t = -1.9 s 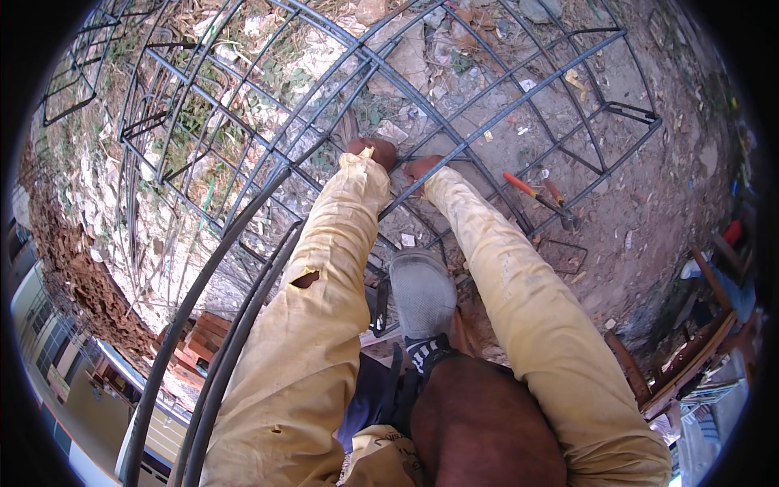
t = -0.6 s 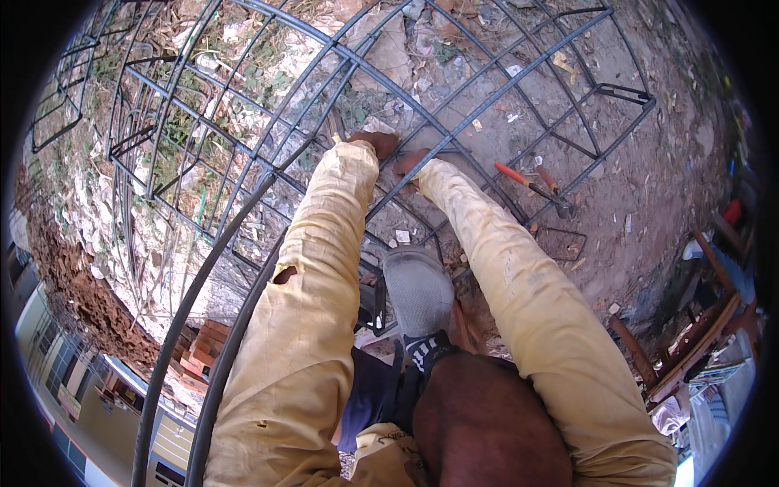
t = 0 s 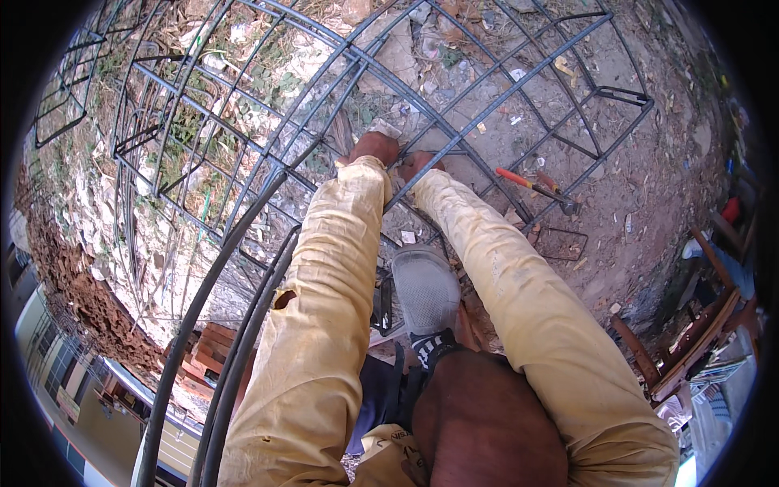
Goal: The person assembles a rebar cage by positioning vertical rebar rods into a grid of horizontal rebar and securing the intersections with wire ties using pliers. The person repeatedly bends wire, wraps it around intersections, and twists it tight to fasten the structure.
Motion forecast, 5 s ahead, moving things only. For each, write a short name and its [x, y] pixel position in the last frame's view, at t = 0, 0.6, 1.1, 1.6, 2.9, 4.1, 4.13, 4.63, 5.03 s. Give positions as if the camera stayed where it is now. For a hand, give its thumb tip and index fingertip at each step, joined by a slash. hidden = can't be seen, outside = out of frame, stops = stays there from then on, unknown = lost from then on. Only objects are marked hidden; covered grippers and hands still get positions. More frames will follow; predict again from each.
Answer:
right hand: [397, 171]/[405, 167] [400, 165]/[405, 146] [401, 155]/[401, 144] [403, 154]/[403, 148] [401, 150]/[407, 151] [416, 164]/[402, 153] [416, 164]/[401, 153] [542, 236]/[540, 230] [554, 199]/[555, 183]

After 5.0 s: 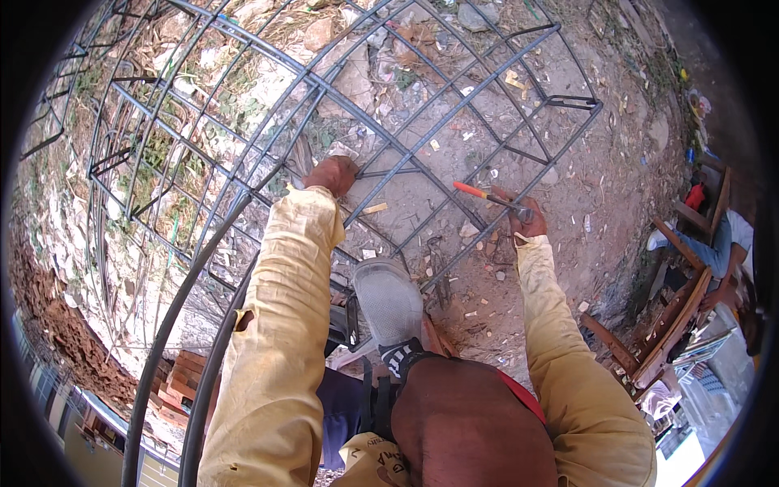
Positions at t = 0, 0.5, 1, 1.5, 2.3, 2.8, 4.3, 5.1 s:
orange-handled pliers: [497, 200] [629, 226] [409, 224] [401, 188] [390, 186] [383, 195] [387, 191] [390, 212]
left hand: [344, 174]/[351, 170] [350, 164]/[346, 165] [352, 168]/[351, 168] [346, 174]/[348, 172] [352, 162]/[355, 164] [350, 166]/[355, 165] [358, 162]/[354, 167] [358, 160]/[355, 165]
right hand: [508, 207]/[508, 193] [638, 238]/[622, 231] [414, 245]/[413, 230] [395, 224]/[396, 209] [387, 207]/[395, 186] [395, 212]/[400, 195] [384, 223]/[391, 201] [395, 204]/[400, 224]

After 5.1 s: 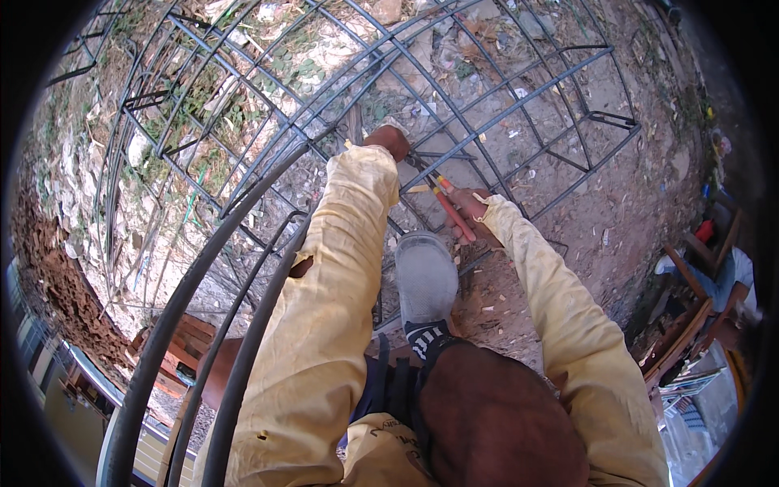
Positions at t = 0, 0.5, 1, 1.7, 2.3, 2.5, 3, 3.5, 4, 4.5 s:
orange-handled pliers: [442, 192] [438, 194] [437, 191] [445, 192] [439, 187] [446, 183] [443, 197] [443, 175] [431, 173] [430, 186]
long rebar rod with bent end: [231, 313] [231, 313] [231, 313] [231, 313] [231, 313] [231, 313] [231, 313] [169, 411] [164, 429] [162, 421]
left hand: [405, 141]/[400, 146] [405, 140]/[406, 141] [404, 138]/[411, 134] [394, 150]/[392, 149] [398, 116]/[398, 112] [421, 122]/[422, 113] [260, 338]/[254, 320] [156, 477]/[113, 408] [136, 449]/[140, 417] [135, 438]/[144, 407]
right hand: [449, 185]/[447, 206] [434, 209]/[440, 211] [444, 190]/[441, 215] [446, 208]/[460, 199] [445, 205]/[460, 219] [451, 201]/[464, 201] [438, 207]/[444, 217] [455, 194]/[466, 180] [437, 191]/[449, 200] [437, 187]/[445, 194]

